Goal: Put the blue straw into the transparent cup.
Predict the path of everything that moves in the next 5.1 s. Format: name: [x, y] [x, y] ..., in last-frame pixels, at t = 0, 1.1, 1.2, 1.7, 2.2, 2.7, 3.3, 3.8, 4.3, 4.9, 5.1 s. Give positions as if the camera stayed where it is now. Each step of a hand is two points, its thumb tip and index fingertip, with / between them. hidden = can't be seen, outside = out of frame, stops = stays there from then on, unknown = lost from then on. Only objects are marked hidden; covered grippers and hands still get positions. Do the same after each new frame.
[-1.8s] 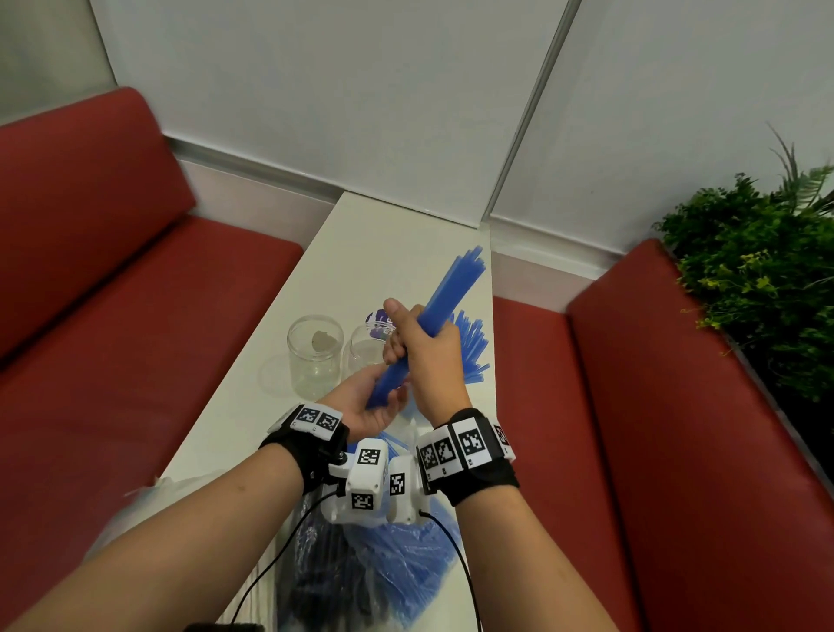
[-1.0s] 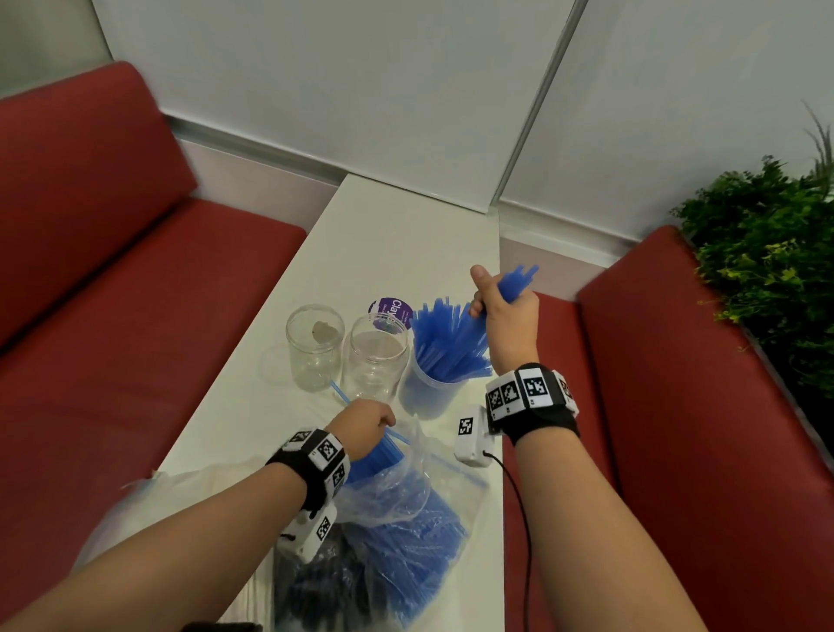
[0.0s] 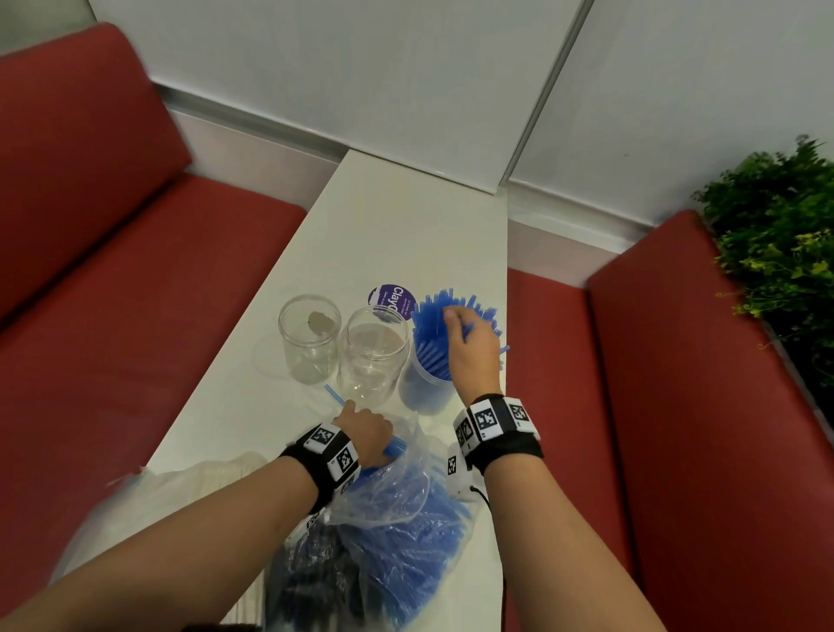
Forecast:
bunch of blue straws: hidden [378, 446] [378, 442] [386, 413] [455, 330] [444, 325] [437, 327] [445, 364] [470, 322] [461, 338] hidden
clear plastic bag of blue straws: [407, 528] [378, 558] [376, 566] [388, 577] [388, 577] [388, 577] [388, 577] [388, 577] [398, 534] stops
left hand: [392, 449]/[379, 430] [361, 433]/[360, 423] [356, 432]/[355, 421] [447, 342]/[446, 367] [361, 349]/[404, 386] [405, 370]/[419, 380] [406, 389]/[399, 407] [366, 404]/[375, 423] [383, 456]/[384, 448] [375, 450]/[380, 440] [380, 445]/[382, 437]
right hand: [449, 312]/[443, 311] [357, 460]/[366, 450] [362, 446]/[370, 457] [357, 402]/[373, 427] [449, 258]/[441, 296] [411, 289]/[414, 326] [372, 333]/[401, 365] [453, 285]/[467, 323] [471, 250]/[479, 287] [457, 290]/[467, 285] [465, 283]/[458, 278]

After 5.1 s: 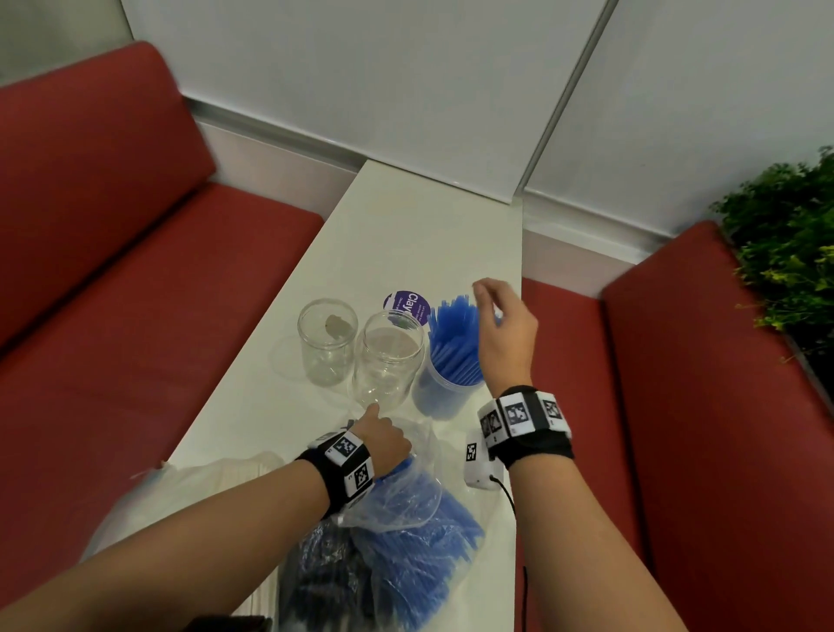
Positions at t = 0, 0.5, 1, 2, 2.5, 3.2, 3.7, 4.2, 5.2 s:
bunch of blue straws: hidden hidden hidden [496, 363] [464, 361] [448, 388] [431, 415] [472, 363] [465, 342]
clear plastic bag of blue straws: [414, 532] [412, 534] [389, 555] [405, 570] [405, 570] [405, 570] [405, 570] [405, 570] [408, 527]
left hand: [393, 448]/[395, 439] [388, 442]/[385, 438] [414, 401]/[406, 394] [423, 344]/[442, 370] [432, 394]/[438, 420] [401, 403]/[404, 417] [392, 429]/[390, 446] [385, 419]/[392, 428] [377, 461]/[381, 460]
right hand: [481, 289]/[474, 283] [452, 337]/[466, 296] [376, 443]/[374, 456] [454, 313]/[481, 364] [417, 336]/[447, 379] [462, 327]/[468, 371] [421, 368]/[429, 410] [481, 297]/[486, 335] [454, 305]/[463, 314]

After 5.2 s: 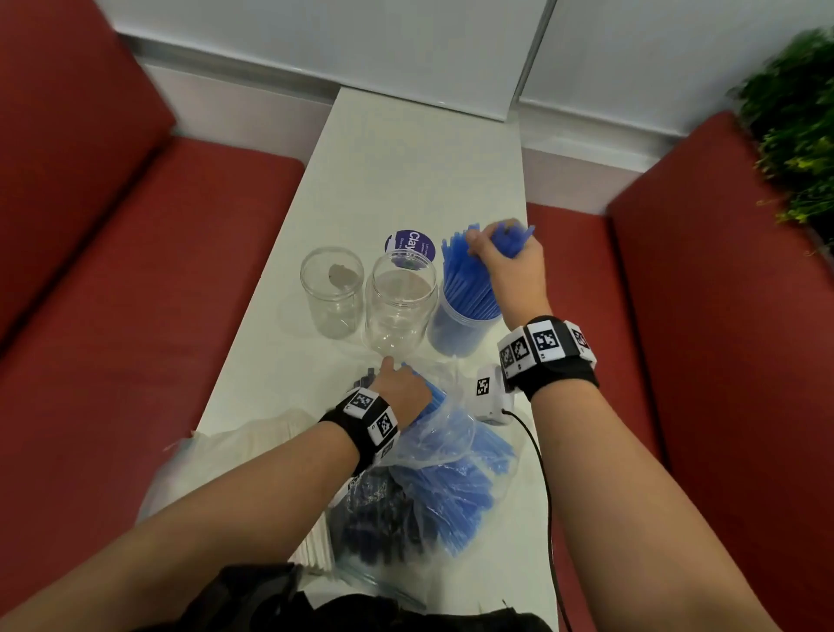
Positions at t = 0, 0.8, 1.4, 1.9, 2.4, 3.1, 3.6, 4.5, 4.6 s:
bunch of blue straws: hidden hidden [420, 409] [442, 372] [490, 314] [515, 249] [500, 286] [488, 280] hidden
clear plastic bag of blue straws: [447, 463] [451, 475] [429, 498] [448, 532] [448, 532] [448, 532] [448, 532] [456, 466] [456, 468]
left hand: [405, 404]/[408, 403] [407, 393]/[406, 398] [404, 404]/[400, 395] [501, 339]/[452, 339] [427, 225]/[450, 258] [452, 307]/[460, 329] [431, 330]/[442, 345] [410, 406]/[414, 404] [408, 406]/[410, 403]
right hand: [469, 234]/[480, 243] [467, 272]/[494, 229] [405, 426]/[406, 404] [413, 371]/[424, 394] [459, 267]/[471, 308] [484, 210]/[510, 257] [518, 186]/[536, 228] [480, 230]/[485, 255] [491, 221]/[499, 222]

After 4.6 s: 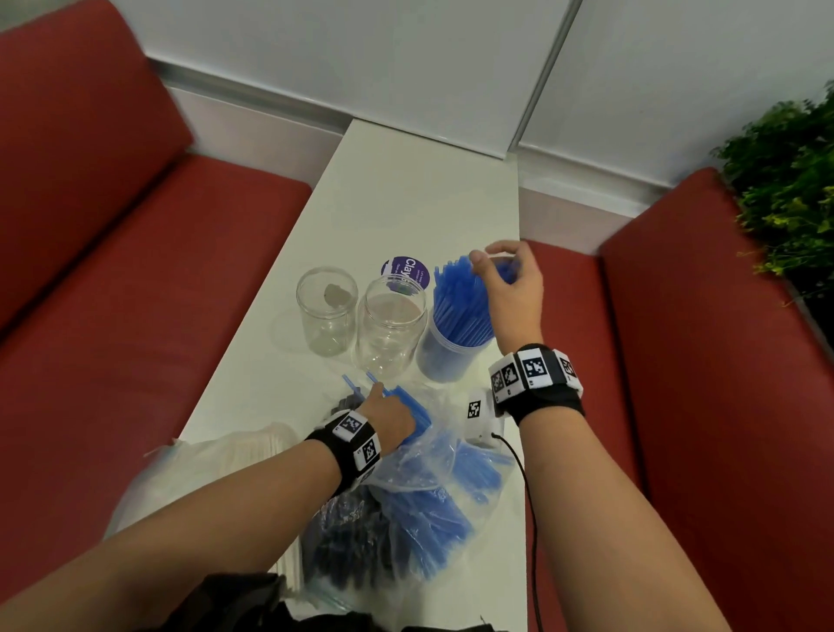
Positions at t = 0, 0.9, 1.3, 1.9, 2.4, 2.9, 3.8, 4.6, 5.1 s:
bunch of blue straws: hidden hidden [408, 414] [439, 361] [499, 308] [528, 267] [459, 312] [478, 321] [499, 289]
clear plastic bag of blue straws: [430, 489] [419, 509] [407, 526] [433, 518] [433, 518] [433, 518] [433, 518] [433, 518] [436, 486]
left hand: [391, 426]/[393, 424] [394, 411]/[395, 402] [425, 390]/[404, 389] [455, 292]/[463, 274] [409, 354]/[425, 392] [404, 363]/[444, 388] [424, 356]/[423, 370] [429, 355]/[425, 363] [405, 416]/[403, 424]
right hand: [477, 253]/[485, 255] [418, 429]/[401, 389] [386, 419]/[401, 430] [412, 369]/[425, 401] [513, 254]/[484, 309] [500, 223]/[502, 267] [421, 306]/[430, 320] [484, 265]/[498, 303] [495, 222]/[502, 262]

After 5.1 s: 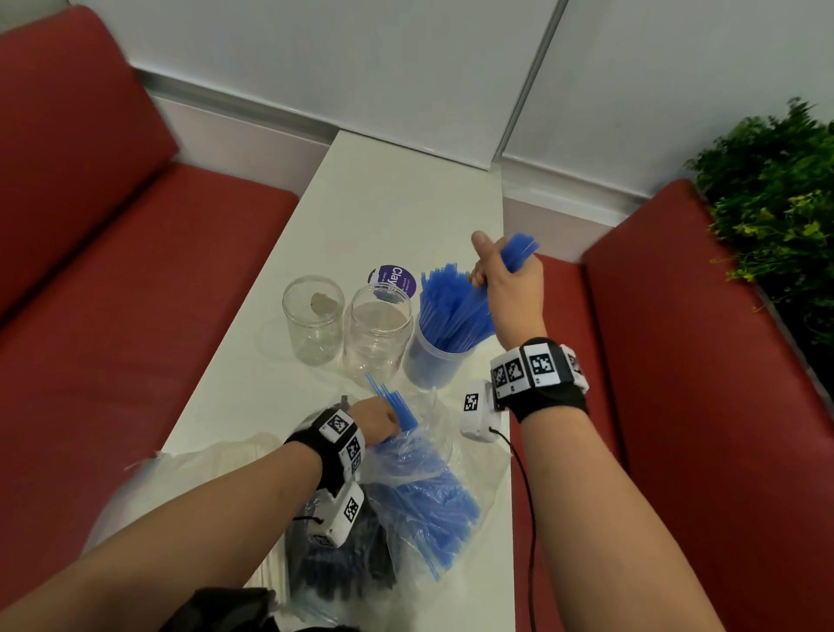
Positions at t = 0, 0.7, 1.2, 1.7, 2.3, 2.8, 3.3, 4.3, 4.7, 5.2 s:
bunch of blue straws: hidden hidden hidden hidden hidden [412, 399] [421, 387] [486, 295] hidden hidden
clear plastic bag of blue straws: [422, 493] [426, 494] [427, 499] [420, 496] [410, 489] [402, 482] [402, 482] [402, 482] [414, 476] [402, 482]
left hand: [392, 424]/[390, 432] [389, 441]/[399, 427] [382, 455]/[400, 426] [372, 446]/[383, 438] [383, 428]/[382, 427] [445, 379]/[410, 375] [480, 293]/[480, 323] [428, 367]/[442, 361] [385, 422]/[391, 392] [362, 430]/[364, 421]
right hand: [476, 233]/[484, 271] [454, 284]/[455, 278] [429, 306]/[451, 274] [462, 304]/[471, 278] [424, 384]/[406, 357] [385, 394]/[383, 403] [408, 364]/[411, 381] [457, 275]/[471, 272] [467, 292]/[465, 282] [400, 368]/[383, 356]

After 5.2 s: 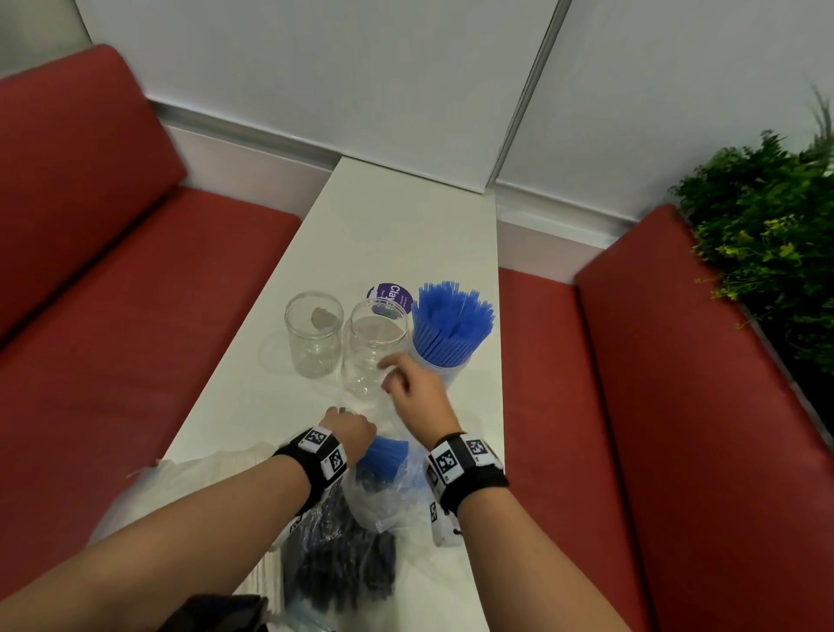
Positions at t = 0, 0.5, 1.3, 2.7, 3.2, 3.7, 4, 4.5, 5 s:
bunch of blue straws: hidden [365, 435] [397, 423] [437, 332] [431, 326] [454, 336] [480, 303] [453, 333] hidden
clear plastic bag of blue straws: [397, 489] [384, 495] [383, 498] [412, 517] [412, 517] [412, 517] [412, 517] [412, 510] [411, 505]
left hand: [359, 439]/[361, 431] [351, 424]/[347, 419] [387, 454]/[383, 415] [382, 364]/[405, 369] [409, 346]/[421, 364] [399, 384]/[410, 397] [397, 438]/[398, 443] [376, 471]/[393, 448] [373, 457]/[391, 435]
right hand: [396, 376]/[380, 365] [355, 439]/[359, 435] [374, 391]/[373, 391] [453, 270]/[467, 284] [414, 280]/[426, 309] [451, 271]/[467, 302] [473, 238]/[482, 273] [441, 298]/[444, 320] [450, 308]/[459, 303]

